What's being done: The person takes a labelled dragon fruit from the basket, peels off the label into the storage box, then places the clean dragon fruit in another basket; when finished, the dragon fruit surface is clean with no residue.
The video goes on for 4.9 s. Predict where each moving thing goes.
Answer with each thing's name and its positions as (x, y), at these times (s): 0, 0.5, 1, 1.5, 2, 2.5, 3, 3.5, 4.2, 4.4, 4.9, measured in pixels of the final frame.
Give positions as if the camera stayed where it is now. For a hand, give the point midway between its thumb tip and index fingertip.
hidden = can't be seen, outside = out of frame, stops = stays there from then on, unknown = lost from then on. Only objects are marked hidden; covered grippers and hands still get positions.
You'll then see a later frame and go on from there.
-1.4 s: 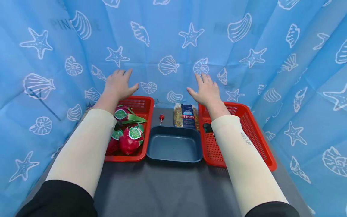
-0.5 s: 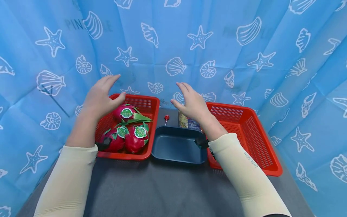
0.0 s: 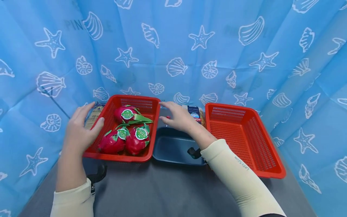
pink dragon fruit: (137, 140) (137, 140) (137, 140) (137, 141) (137, 141) (135, 139) (130, 128) (140, 124) (173, 161) (180, 177) (177, 188)
round green and white label: (142, 134) (142, 134) (142, 134) (141, 133) (138, 134) (135, 131) (132, 121) (142, 115) (180, 152) (186, 169) (180, 182)
left hand: (103, 111) (89, 133) (90, 141) stops
right hand: (163, 111) (154, 122) (149, 127) (148, 131) (147, 131) (147, 128) (147, 122) (160, 121) (196, 161) (201, 177) (193, 193)

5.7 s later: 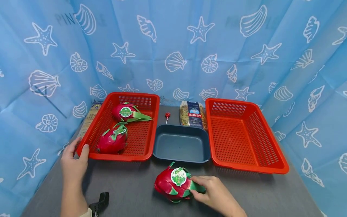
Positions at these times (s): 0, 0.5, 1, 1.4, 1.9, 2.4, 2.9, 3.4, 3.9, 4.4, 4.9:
round green and white label: (178, 177) (178, 176) (178, 177) (178, 177) (178, 177) (176, 175) (174, 176) (174, 170) (171, 145) (167, 121) (166, 130)
left hand: (85, 141) (96, 142) (142, 162) (168, 178) (174, 181) (173, 179) (172, 180) (171, 179) stops
right hand: (192, 186) (192, 186) (192, 186) (193, 187) (192, 187) (190, 178) (178, 170) (177, 164) (179, 142) (174, 121) (172, 129)

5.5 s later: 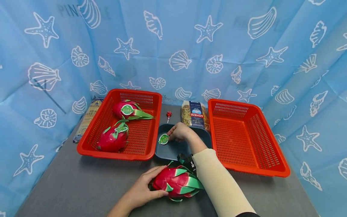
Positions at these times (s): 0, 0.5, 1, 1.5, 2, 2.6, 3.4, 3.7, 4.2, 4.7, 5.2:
pink dragon fruit: (176, 183) (176, 183) (175, 183) (175, 184) (175, 184) (174, 181) (187, 160) (208, 142) (239, 136) (243, 147) (241, 155)
left hand: (172, 178) (172, 177) (172, 178) (172, 180) (173, 181) (172, 180) (181, 160) (204, 141) (239, 133) (246, 144) (246, 154)
right hand: (172, 137) (174, 131) (189, 131) (224, 132) (261, 138) (287, 154) (282, 155) stops

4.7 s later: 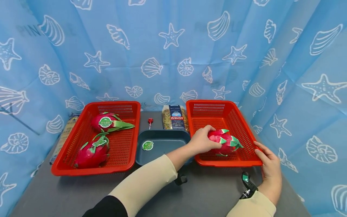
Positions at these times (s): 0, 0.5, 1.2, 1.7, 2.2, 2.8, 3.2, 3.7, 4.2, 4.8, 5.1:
pink dragon fruit: (222, 142) (222, 150) (220, 149) (219, 150) (216, 149) stops
left hand: (222, 139) (224, 148) (216, 152) (219, 147) (206, 137) (156, 135) (111, 130) (59, 133) (53, 144) (64, 149) (65, 149)
right hand: (258, 144) (258, 144) (258, 144) (258, 144) (258, 144) (258, 144) (258, 143) (258, 144) (257, 144) (265, 141) (259, 133)

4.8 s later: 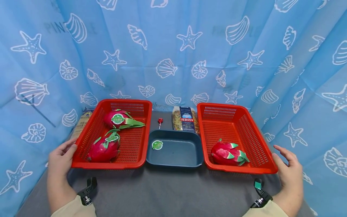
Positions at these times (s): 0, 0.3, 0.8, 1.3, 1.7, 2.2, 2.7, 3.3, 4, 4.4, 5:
right hand: (278, 149) (273, 140) (240, 132) (193, 135) (158, 128) (127, 122) (114, 122) (122, 139) (125, 143) (123, 140) (126, 136)

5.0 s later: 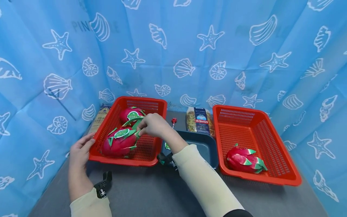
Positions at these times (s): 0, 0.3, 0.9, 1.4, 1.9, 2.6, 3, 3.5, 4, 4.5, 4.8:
pink dragon fruit: (120, 142) (123, 137) (159, 139) (178, 179) (177, 190) (178, 187) stops
left hand: (98, 135) (97, 135) (97, 135) (97, 135) (97, 135) (96, 134) (107, 135) (153, 166) (177, 184) stops
right hand: (141, 134) (149, 131) (188, 139) (206, 181) (200, 197) (200, 194) stops

